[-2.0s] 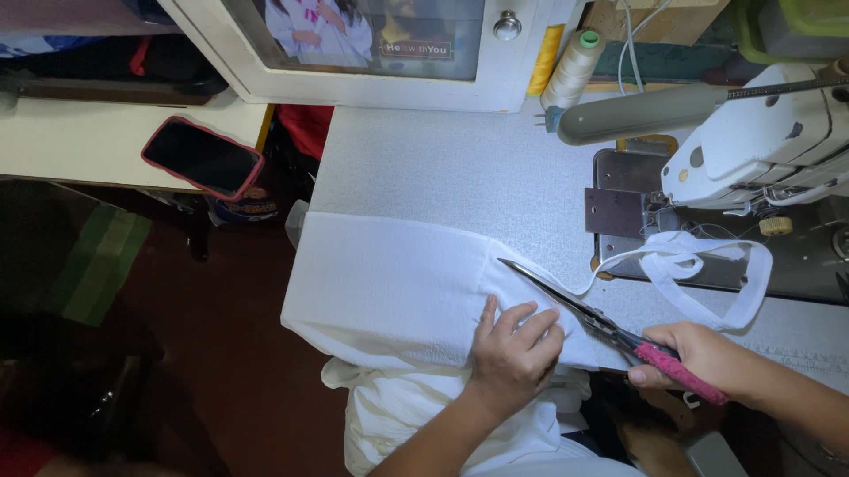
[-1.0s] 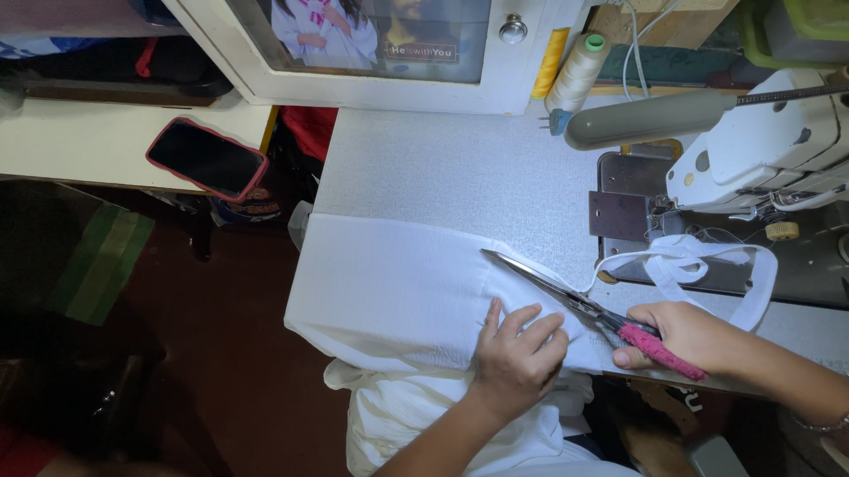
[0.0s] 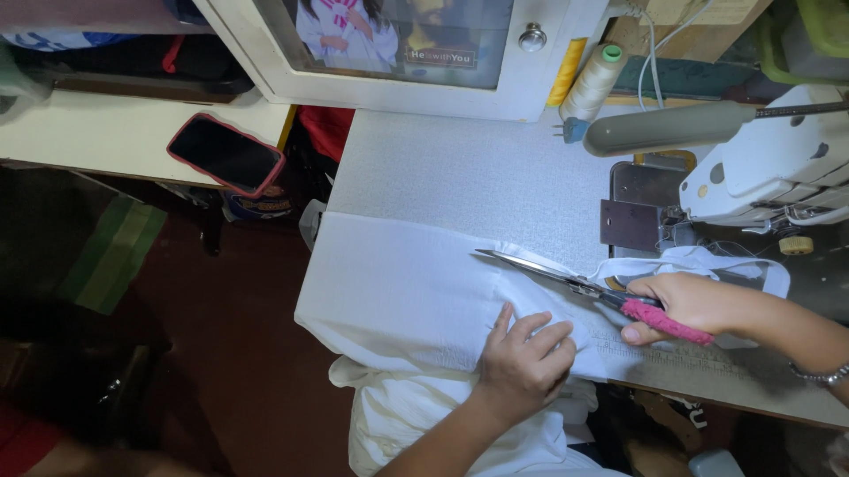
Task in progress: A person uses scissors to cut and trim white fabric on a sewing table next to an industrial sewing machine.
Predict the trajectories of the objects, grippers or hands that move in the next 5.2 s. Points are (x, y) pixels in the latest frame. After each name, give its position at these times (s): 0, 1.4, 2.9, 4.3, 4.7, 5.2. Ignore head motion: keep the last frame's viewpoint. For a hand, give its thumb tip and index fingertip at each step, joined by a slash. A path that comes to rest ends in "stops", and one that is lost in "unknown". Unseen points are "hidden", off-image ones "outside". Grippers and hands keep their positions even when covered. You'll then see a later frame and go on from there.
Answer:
large scissors with pink-wrapped handle: (588, 288) (585, 279) (597, 265) (515, 158) stops
white fabric garment: (431, 322) (430, 319) (436, 323) (482, 356) (479, 362) (431, 417)
left hand: (578, 351)/(568, 347) (570, 357)/(566, 348) (569, 356)/(568, 354) (346, 295)/(306, 269) (319, 306)/(321, 296) (121, 416)/(95, 411)
right hand: (622, 340)/(655, 316) (619, 330)/(654, 303) (635, 328)/(674, 299) (627, 304)/(637, 308) (641, 325)/(638, 309) (640, 362)/(625, 346)

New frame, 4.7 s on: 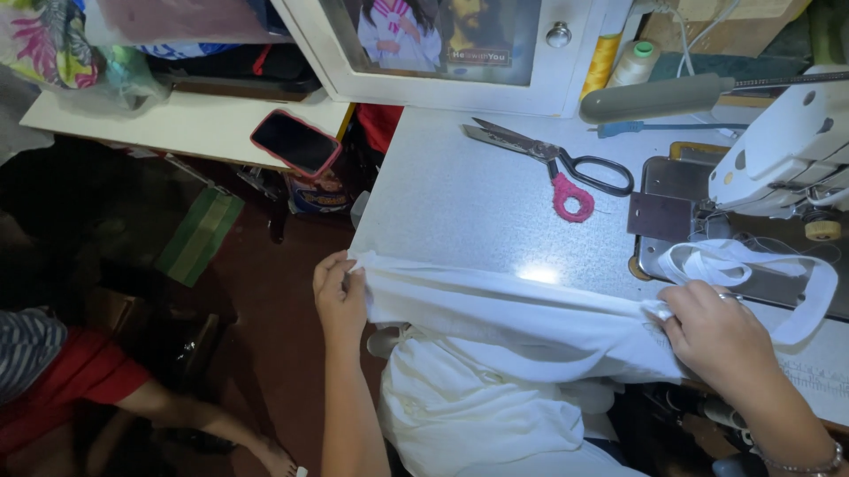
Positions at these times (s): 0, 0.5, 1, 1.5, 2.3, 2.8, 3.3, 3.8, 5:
large scissors with pink-wrapped handle: (547, 152) (547, 152) (547, 152) (547, 152) (548, 151) (551, 157) (581, 209) (709, 436) (641, 409)
white fabric garment: (497, 338) (439, 363) (497, 312) (491, 307) (472, 302) (470, 302) (472, 296) (469, 298) (462, 300)
left hand: (358, 272)/(360, 264) (201, 309)/(186, 299) (421, 174)/(416, 179) (448, 285)/(425, 254) (443, 241)/(459, 229) (505, 254)/(480, 213) stops
right hand: (667, 320)/(666, 305) (661, 353)/(646, 336) (664, 317)/(681, 292) (601, 315)/(593, 280) (576, 213)/(586, 189) (576, 201)/(581, 183) (590, 273)/(629, 264) outside (640, 476)/outside

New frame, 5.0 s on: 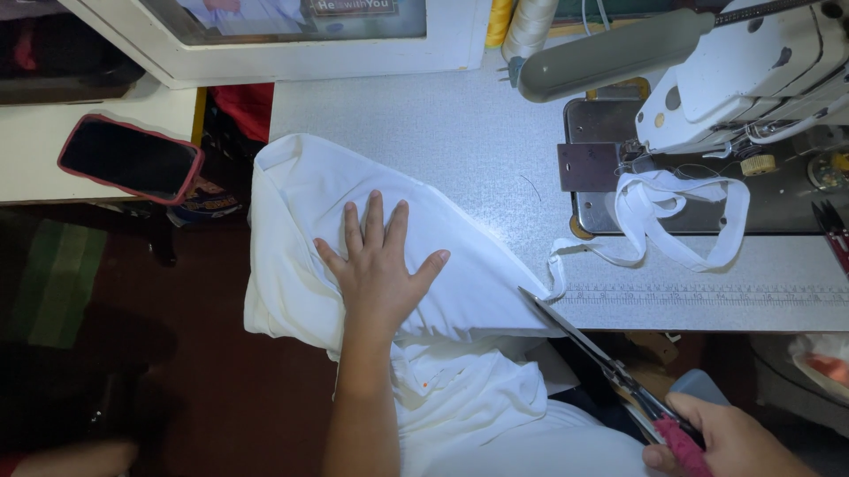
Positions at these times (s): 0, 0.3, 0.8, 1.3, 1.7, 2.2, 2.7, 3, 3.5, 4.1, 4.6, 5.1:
large scissors with pink-wrapped handle: (621, 380) (620, 381) (616, 378) (606, 361) (596, 358) (593, 355) (599, 356) (591, 340) (578, 331) (577, 329) (576, 325) (564, 314)
right hand: (631, 443)/(658, 451) (627, 444)/(658, 450) (624, 441)/(661, 447) (627, 414)/(643, 426) (615, 428)/(641, 429) (608, 421)/(646, 425) (610, 419)/(651, 423) (613, 403)/(648, 399) (601, 393)/(643, 387) (597, 389)/(642, 386) (608, 381)/(642, 378) (592, 363)/(627, 358)

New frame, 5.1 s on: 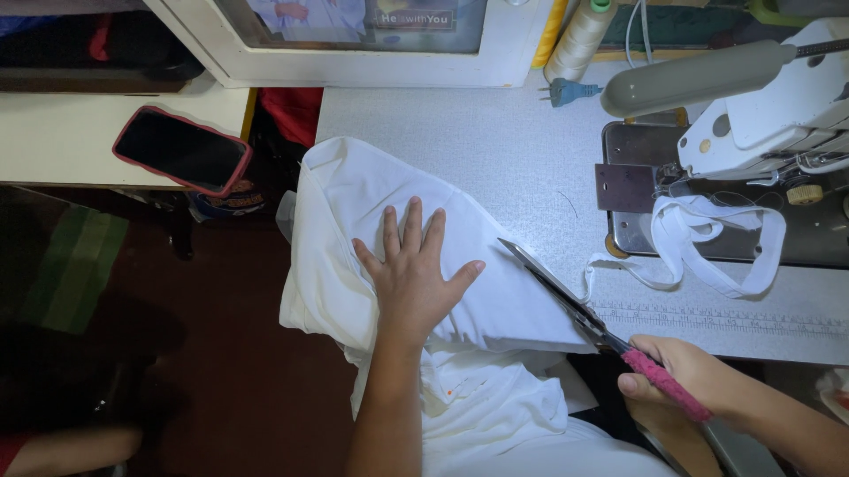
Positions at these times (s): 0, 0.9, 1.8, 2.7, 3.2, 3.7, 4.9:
large scissors with pink-wrapped handle: (593, 326) (587, 322) (588, 319) (567, 298) (566, 297) (585, 305) (520, 123)
white fabric garment: (443, 319) (442, 318) (441, 317) (441, 320) (441, 321) (442, 322) (485, 322)
left hand: (480, 264)/(440, 214) (481, 264)/(439, 215) (481, 263)/(440, 213) (482, 265)/(439, 215) (482, 265)/(438, 215) (483, 265)/(437, 215) (510, 305)/(490, 280)
right hand: (617, 378)/(652, 376) (606, 376)/(651, 370) (607, 374)/(651, 372) (581, 351)/(625, 346) (578, 350)/(627, 344) (611, 353)/(637, 357) (552, 241)/(570, 220)

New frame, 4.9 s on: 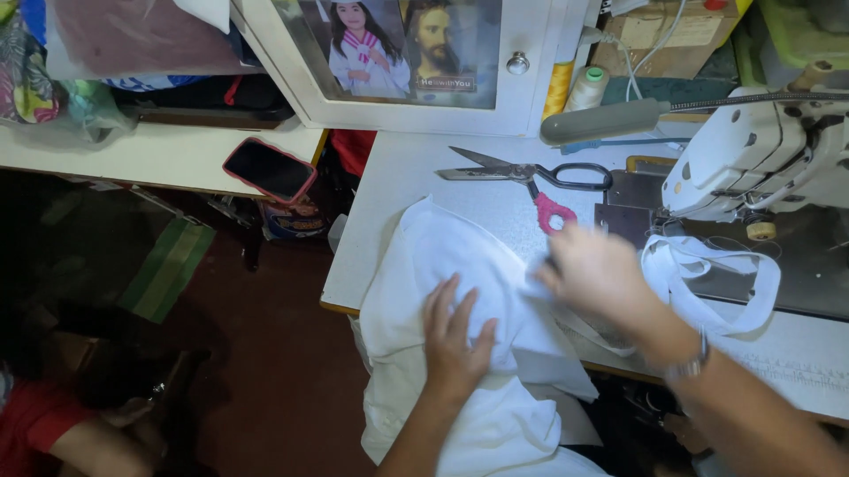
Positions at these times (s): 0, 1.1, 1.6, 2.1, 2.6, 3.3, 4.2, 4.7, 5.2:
white fabric garment: (471, 331) (498, 344) (506, 316) (487, 324) (495, 327) (472, 331) (473, 316) (469, 321) (470, 324)
long white fabric strip: (692, 274) (692, 274) (692, 274) (711, 267) (706, 258) (744, 265) stops
left hand: (492, 316)/(475, 291) (109, 222)/(112, 218) (348, 209)/(336, 201) (488, 286)/(471, 238) (496, 282)/(482, 233) (468, 265)/(459, 224) (401, 216)/(400, 202) (429, 245)/(433, 247) (413, 245)/(419, 243)
right hand: (539, 269)/(559, 255) outside (645, 260)/(642, 255) (667, 330)/(688, 283) (703, 260)/(729, 241) (617, 347)/(625, 331) (614, 268)/(626, 269) stops

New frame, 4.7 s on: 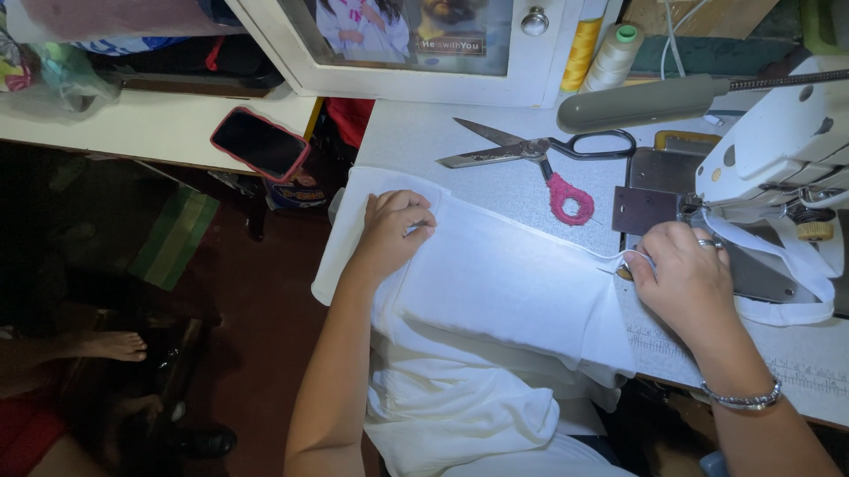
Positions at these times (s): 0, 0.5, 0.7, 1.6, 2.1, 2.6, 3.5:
left hand: (428, 229)/(433, 231) (411, 230)/(417, 228) (429, 230)/(435, 230) (404, 269)/(407, 271) (370, 276)/(372, 281) (383, 340)/(389, 339) (336, 334)/(342, 333)

